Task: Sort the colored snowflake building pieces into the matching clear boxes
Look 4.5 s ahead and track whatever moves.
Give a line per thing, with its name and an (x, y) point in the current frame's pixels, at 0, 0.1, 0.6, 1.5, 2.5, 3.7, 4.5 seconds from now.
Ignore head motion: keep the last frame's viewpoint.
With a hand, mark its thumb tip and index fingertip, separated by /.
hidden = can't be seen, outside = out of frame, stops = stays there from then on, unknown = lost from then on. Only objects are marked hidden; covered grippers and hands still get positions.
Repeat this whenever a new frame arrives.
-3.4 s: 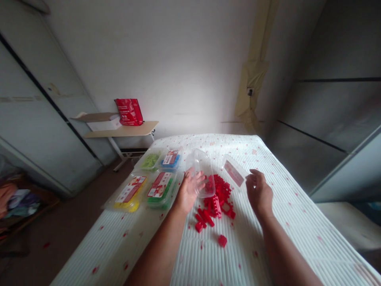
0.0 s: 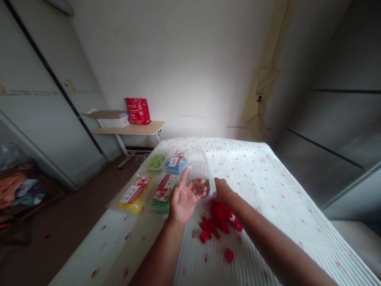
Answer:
clear plastic box: (199, 176) (201, 177) (211, 181) (271, 165) (268, 163) (273, 170) (272, 173)
left hand: (184, 182)/(189, 168) (187, 182)/(191, 169) (203, 184)/(193, 174) (207, 188)/(197, 175) (206, 187)/(197, 175) (206, 187)/(197, 175) (190, 184)/(189, 176)
right hand: (209, 190)/(207, 187) (215, 181)/(213, 182) (228, 206)/(227, 201) (279, 176)/(278, 175) (280, 171)/(277, 171) (286, 181)/(284, 183) (287, 185)/(282, 176)

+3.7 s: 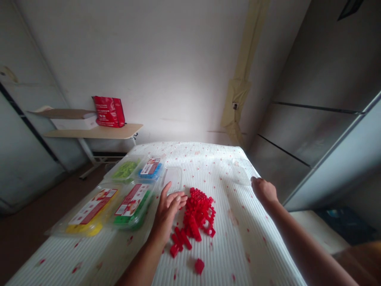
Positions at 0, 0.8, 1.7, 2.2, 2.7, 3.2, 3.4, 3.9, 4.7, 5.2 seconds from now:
clear lid with label: (173, 178) (173, 178) (173, 178) (170, 178) (167, 181) (167, 181) (166, 185) (162, 194) (151, 212) (148, 211)
clear plastic box: (133, 212) (133, 212) (133, 212) (126, 222) (120, 238) (108, 249) (88, 252) (57, 249) (81, 237) (143, 229)
clear lid with label: (133, 199) (133, 199) (133, 199) (128, 209) (124, 225) (116, 234) (100, 232) (76, 221) (96, 215) (150, 209)
green snowflake pieces: (132, 218) (132, 218) (132, 218) (126, 225) (120, 242) (104, 258) (80, 262) (41, 261) (66, 248) (138, 238)
left hand: (178, 196)/(170, 183) (157, 195)/(158, 185) (136, 220)/(135, 205) (134, 236)/(132, 221) (121, 262)/(128, 238) (109, 270)/(106, 245) (94, 271)/(88, 246) (77, 258)/(63, 237) (96, 248)/(85, 227) (141, 241)/(138, 208)
right hand: (254, 182)/(252, 184) (254, 186)/(251, 178) (209, 195)/(208, 195) (176, 191)/(173, 191) (153, 200)/(154, 192) (166, 198)/(167, 196) (170, 201)/(166, 200) (163, 216)/(161, 215) (149, 236)/(149, 209) (185, 205)/(177, 190)

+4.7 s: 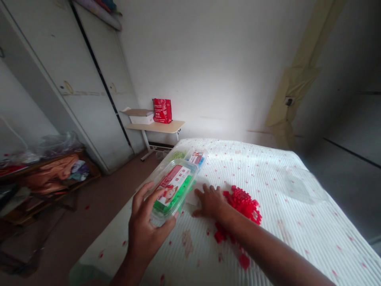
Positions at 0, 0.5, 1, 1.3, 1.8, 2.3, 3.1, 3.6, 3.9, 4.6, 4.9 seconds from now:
clear plastic box: (175, 195) (214, 205) (237, 183) (226, 182) (227, 189) (223, 189) (234, 188) (242, 188) (239, 188) (247, 192) (237, 187)
clear lid with label: (172, 185) (209, 192) (239, 171) (231, 175) (236, 181) (235, 177) (258, 179) (261, 175) (263, 172) (258, 174) (257, 172)
green snowflake pieces: (177, 198) (215, 209) (235, 183) (224, 184) (225, 189) (222, 189) (237, 201) (248, 209) (255, 214) (256, 218) (256, 218)
left hand: (171, 208)/(165, 191) (198, 215)/(195, 189) (212, 177)/(209, 168) (217, 183)/(224, 179) (220, 184)/(225, 181) (219, 185)/(220, 181) unknown
right hand: (196, 215)/(196, 193) (236, 197)/(228, 182) (250, 191)/(251, 191) (242, 199)/(238, 197) (247, 195)/(244, 199) (247, 196)/(249, 197) (270, 187)/(269, 195) (272, 187)/(271, 194) (274, 187)/(272, 192) (267, 190)/(266, 193) (265, 191)/(264, 192)

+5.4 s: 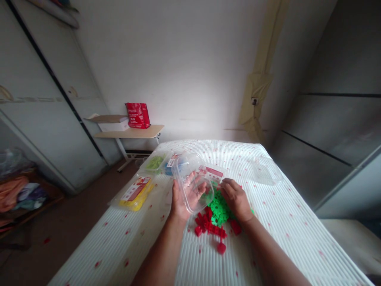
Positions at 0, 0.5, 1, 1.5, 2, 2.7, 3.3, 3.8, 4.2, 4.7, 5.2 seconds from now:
clear plastic box: (193, 183) (191, 178) (201, 172) (242, 163) stops
clear lid with label: (210, 174) (199, 171) (198, 169) (192, 169) (188, 176) (174, 199) (175, 200) (176, 196) (182, 192) (210, 208) (203, 227)
left hand: (176, 179)/(194, 174) (177, 178)/(190, 176) (177, 179)/(191, 173) (179, 179)/(185, 173) (177, 180)/(171, 171) (162, 189)/(164, 176) (164, 189)/(166, 181) (166, 185)/(168, 179) (174, 179)/(176, 173) (192, 200)/(194, 194) (188, 219)/(191, 217)
right hand: (222, 188)/(219, 187) (211, 203)/(206, 191) (219, 190)/(216, 188) (243, 175)/(242, 175) (246, 175)/(246, 171) (248, 172)/(248, 170) (248, 175)/(250, 170) (249, 176)/(250, 171) (232, 175)/(229, 171) (220, 186)/(222, 188) (210, 198)/(206, 190)

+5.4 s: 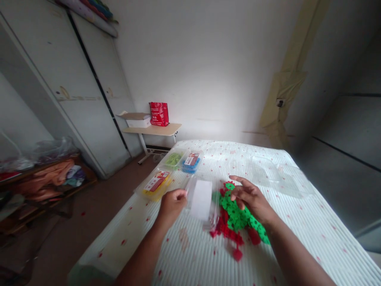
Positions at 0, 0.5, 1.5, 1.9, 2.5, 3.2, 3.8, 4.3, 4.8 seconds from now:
clear lid with label: (201, 199) (191, 193) (192, 190) (192, 192) (187, 199) stops
clear plastic box: (156, 188) (156, 188) (156, 188) (156, 188) (156, 188) (157, 186) (200, 188) (239, 189) (218, 186)
clear lid with label: (157, 181) (157, 181) (157, 181) (157, 181) (157, 181) (156, 181) (199, 181) (240, 183) (223, 180)
yellow snowflake pieces: (156, 191) (156, 191) (156, 191) (156, 191) (156, 191) (157, 189) (200, 190) (236, 192) (215, 185)
left hand: (185, 200)/(189, 197) (177, 191)/(180, 189) (203, 204)/(192, 183) (197, 212)/(190, 189) (176, 205)/(171, 193) (158, 193)/(142, 180) (198, 202)/(176, 176) (216, 185)/(221, 175) (211, 183)/(223, 178)
right hand: (234, 192)/(229, 178) (246, 182)/(243, 178) (244, 184)/(242, 181) (244, 184)/(242, 182) (243, 184)/(242, 182) (241, 185)/(240, 183) (238, 184)/(236, 172) (251, 175)/(241, 168) (236, 187)/(237, 185)

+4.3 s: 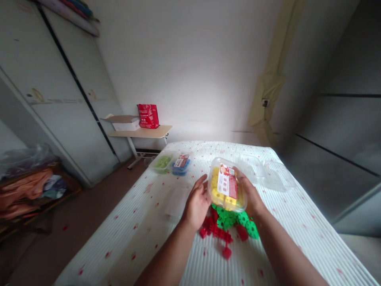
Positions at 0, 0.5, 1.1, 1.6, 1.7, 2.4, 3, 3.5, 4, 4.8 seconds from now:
clear plastic box: (227, 188) (207, 186) (204, 187) (205, 187) (205, 187) (214, 191) (217, 184) (212, 185) (214, 183) (208, 179)
clear lid with label: (227, 182) (211, 181) (208, 180) (226, 172) (229, 171) (228, 177) (233, 177) (230, 177) (233, 175) (220, 171)
yellow snowflake pieces: (224, 191) (203, 186) (204, 187) (205, 188) (205, 188) (219, 198) (226, 215) (224, 222) stops
left hand: (204, 186)/(209, 176) (199, 184)/(211, 179) (202, 187)/(204, 178) (201, 186)/(201, 178) (200, 185)/(201, 179) (212, 186)/(204, 175) (219, 193)/(205, 170) (216, 192)/(203, 171) (214, 195)/(202, 169) (190, 182)/(206, 173)
right hand: (237, 174)/(229, 168) (223, 186)/(225, 184) (220, 190)/(220, 194) (245, 175)/(241, 178) (248, 174)/(244, 177) (245, 175)/(242, 180) (243, 177)/(242, 181) (241, 179)/(240, 181) (242, 178)/(241, 180) (238, 176)/(239, 179)

